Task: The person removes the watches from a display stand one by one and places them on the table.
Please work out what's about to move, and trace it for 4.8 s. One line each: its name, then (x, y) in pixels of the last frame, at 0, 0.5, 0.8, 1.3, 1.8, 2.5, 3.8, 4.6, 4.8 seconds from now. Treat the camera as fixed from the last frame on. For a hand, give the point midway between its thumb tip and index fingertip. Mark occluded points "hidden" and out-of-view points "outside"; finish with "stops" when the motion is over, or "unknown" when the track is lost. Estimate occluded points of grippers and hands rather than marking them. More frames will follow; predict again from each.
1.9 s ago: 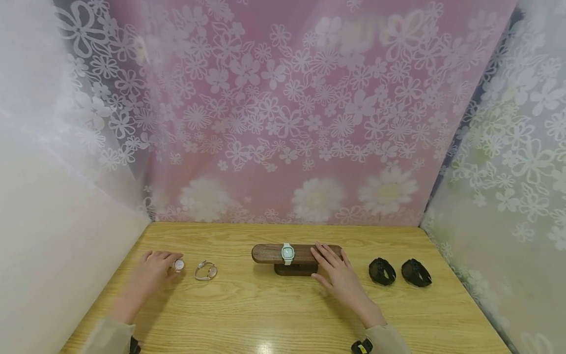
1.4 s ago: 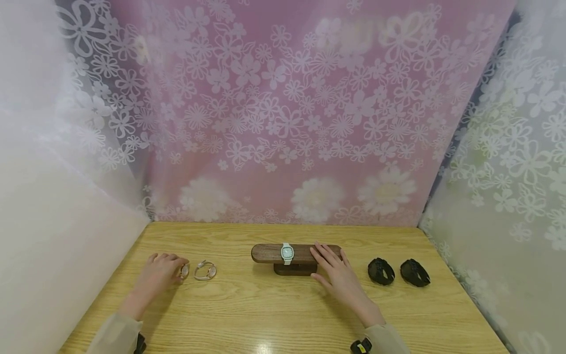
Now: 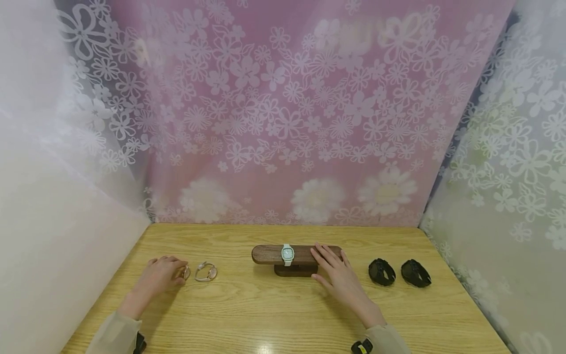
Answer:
left hand: (194, 273) (194, 270) (193, 271) (194, 273) (205, 257) (242, 242) (299, 251) stops

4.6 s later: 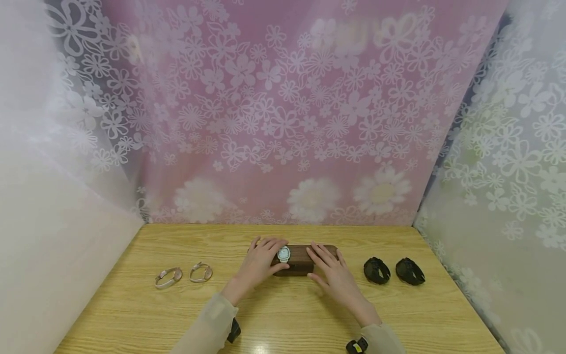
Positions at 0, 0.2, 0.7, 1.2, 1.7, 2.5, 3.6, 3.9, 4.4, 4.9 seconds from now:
mint green watch with square face: (283, 255) (282, 254) (277, 255) (270, 254) (263, 255) (246, 254) (216, 252) (204, 253) (178, 254) (150, 260)
left hand: (294, 253) (294, 253) (288, 253) (281, 253) (274, 254) (257, 253) (227, 251) (216, 252) (190, 252) (163, 259)

